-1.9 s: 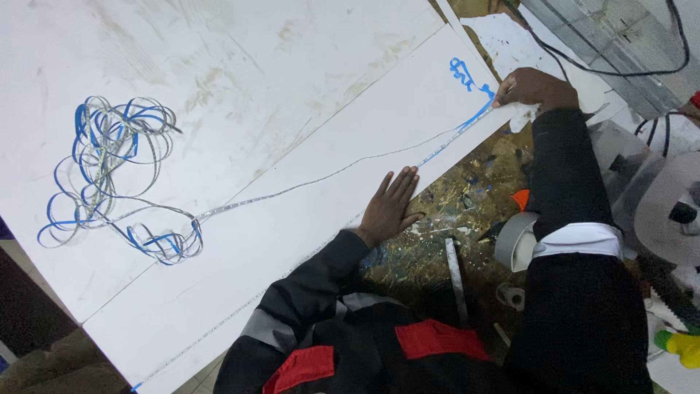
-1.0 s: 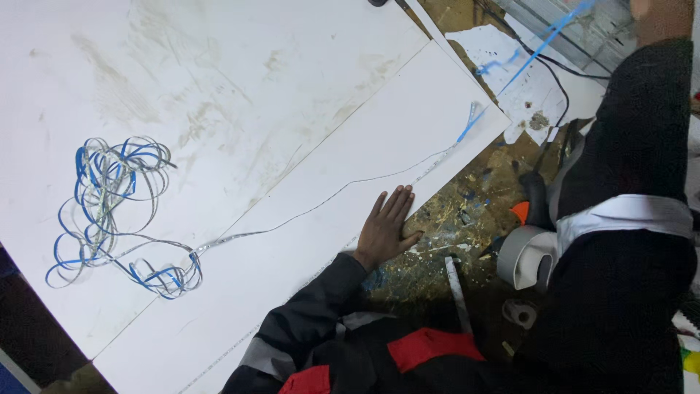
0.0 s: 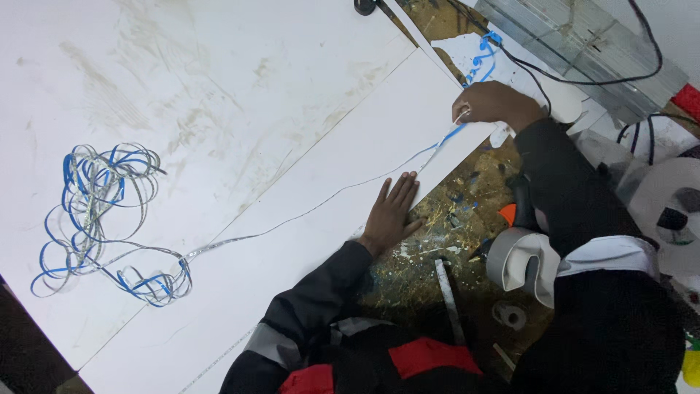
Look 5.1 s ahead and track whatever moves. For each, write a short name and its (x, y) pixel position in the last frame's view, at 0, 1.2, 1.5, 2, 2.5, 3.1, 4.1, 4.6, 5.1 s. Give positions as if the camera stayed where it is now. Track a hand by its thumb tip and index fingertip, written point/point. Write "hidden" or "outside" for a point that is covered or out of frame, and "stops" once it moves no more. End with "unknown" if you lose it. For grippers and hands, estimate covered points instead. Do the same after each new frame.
long tangled LED strip: (104, 208) (109, 206) (108, 204) (104, 206) (105, 203) (101, 207) (100, 204) (96, 212) (92, 220)
left hand: (429, 226)/(422, 184) (444, 209)/(438, 171) (442, 210)/(438, 171) (441, 209)/(435, 170) (414, 119)/(399, 88) (453, 211)/(445, 169) (485, 190)/(470, 135) (435, 239)/(425, 189) (366, 305)/(351, 266)

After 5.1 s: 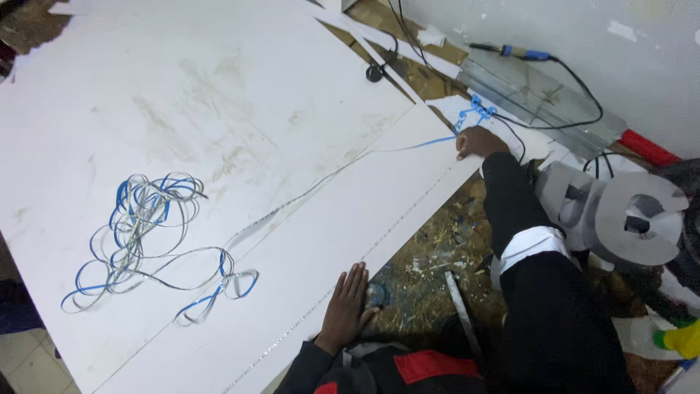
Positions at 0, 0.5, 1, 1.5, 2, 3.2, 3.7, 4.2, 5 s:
long tangled LED strip: (142, 228) (138, 231) (136, 221) (135, 225) (137, 226) (154, 211) (154, 211) (225, 162) (422, 114)
blue backing tape ribbon: (472, 114) (472, 114) (472, 114) (472, 114) (472, 114) (472, 114) (472, 114) (479, 114) (315, 33)
left hand: (384, 310)/(370, 271) (379, 313)/(366, 271) (358, 297)/(360, 277) (351, 293)/(354, 272) (361, 298)/(346, 268) (394, 257)/(384, 235) (429, 177)/(426, 171) (482, 144)/(489, 145) outside
right hand: (449, 163)/(452, 156) (446, 151)/(443, 146) (433, 149)/(444, 147) (433, 146)/(445, 138) (398, 193)/(424, 179) (421, 160)/(458, 158) (455, 153)/(477, 145) (459, 153)/(471, 144) (458, 155)/(467, 148)

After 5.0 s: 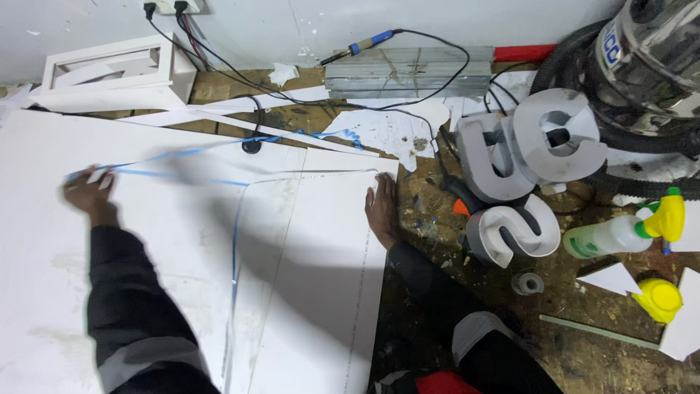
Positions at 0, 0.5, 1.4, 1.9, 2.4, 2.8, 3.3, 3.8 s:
long tangled LED strip: (312, 172) (315, 183) outside outside outside (120, 393) (120, 389) (135, 378)
blue backing tape ribbon: (164, 156) (180, 181) (172, 187) stops
left hand: (75, 164)/(85, 153) (169, 161)/(131, 151) (376, 170)/(380, 164) (372, 158)/(374, 159) (367, 158)/(367, 158) (376, 146)/(377, 147) (381, 146)/(387, 137) (377, 143)/(381, 133)
right hand: (369, 186)/(372, 174) (366, 187)/(374, 174) (367, 171)/(376, 170) (365, 170)/(374, 173) (367, 172)/(372, 168) (369, 175)/(373, 167) (362, 173)/(365, 177) (361, 176)/(365, 174)

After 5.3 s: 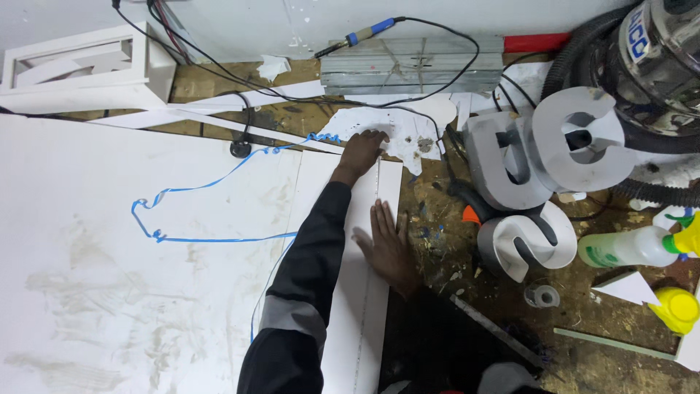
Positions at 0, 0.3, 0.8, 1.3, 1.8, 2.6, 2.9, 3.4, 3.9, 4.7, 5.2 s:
long tangled LED strip: (374, 219) (371, 243) (371, 235) (373, 231) (358, 177) (346, 172) (343, 179) (342, 172) stops
left hand: (389, 149)/(395, 133) (386, 149)/(390, 137) (378, 156)/(377, 152) (377, 162)/(375, 158) (356, 172)/(359, 176) (338, 168)/(339, 166) (328, 185)/(320, 187) (323, 166)/(321, 162) (326, 168)/(320, 167) (326, 166)/(319, 167) (319, 162)/(310, 160)
right hand: (351, 239)/(370, 207) (353, 189)/(373, 174) (369, 168)/(377, 169) (371, 170)/(372, 169) (373, 174)/(370, 175) (365, 181)/(364, 178) (362, 179)/(362, 179) (360, 178)/(363, 180) (364, 176)/(364, 174) stops

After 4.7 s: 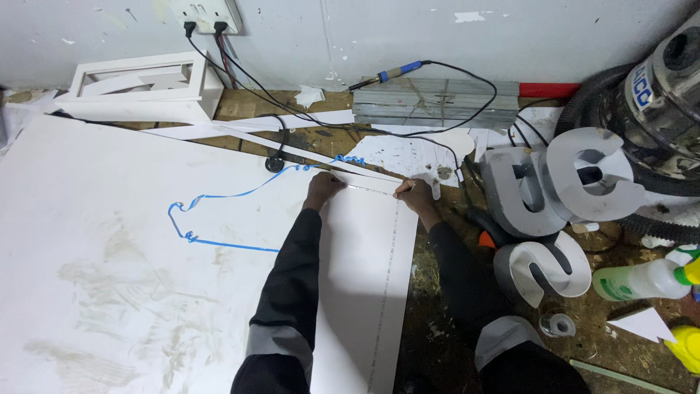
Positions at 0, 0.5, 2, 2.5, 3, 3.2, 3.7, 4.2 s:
long tangled LED strip: (371, 190) (366, 190) (361, 188) (361, 188) (361, 188) (349, 189) outside outside
left hand: (354, 187)/(346, 188) (347, 183)/(339, 181) (345, 158)/(335, 163) (340, 137)/(337, 176) (330, 182)/(323, 180) (327, 189)/(321, 182) (321, 184)/(320, 178) (321, 185)/(322, 183)
right hand: (389, 195)/(387, 190) (389, 197)/(387, 192) (394, 153)/(408, 176) (405, 143)/(409, 165) (389, 154)/(398, 172) (368, 181)/(381, 178) (328, 190)/(328, 187) (319, 189)/(326, 193)

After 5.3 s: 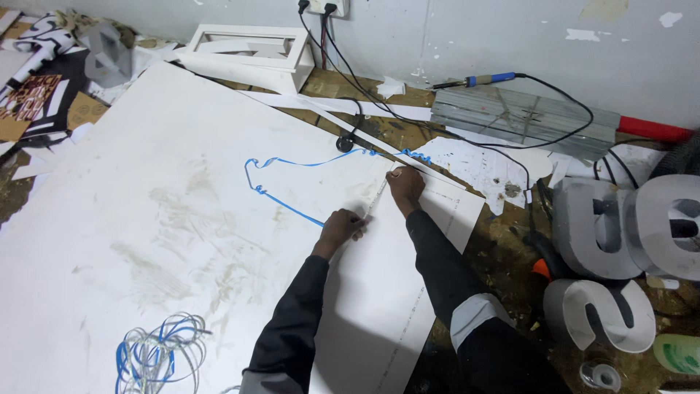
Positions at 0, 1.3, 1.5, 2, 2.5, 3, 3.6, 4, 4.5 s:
long tangled LED strip: (159, 356) (149, 380) (149, 378) stops
left hand: (368, 225)/(367, 228) (290, 319)/(300, 320) (287, 309)/(298, 311) (267, 311)/(278, 308) (266, 318)/(277, 318) (279, 320)/(288, 318) (274, 323)/(282, 326) (289, 342)/(299, 346) (307, 360)/(311, 364)
right hand: (386, 175)/(388, 179) (376, 178)/(380, 177) (386, 171)/(386, 177) (378, 191)/(382, 173) (384, 178)/(386, 179) (383, 181)/(389, 178) (391, 185)/(390, 173) stops

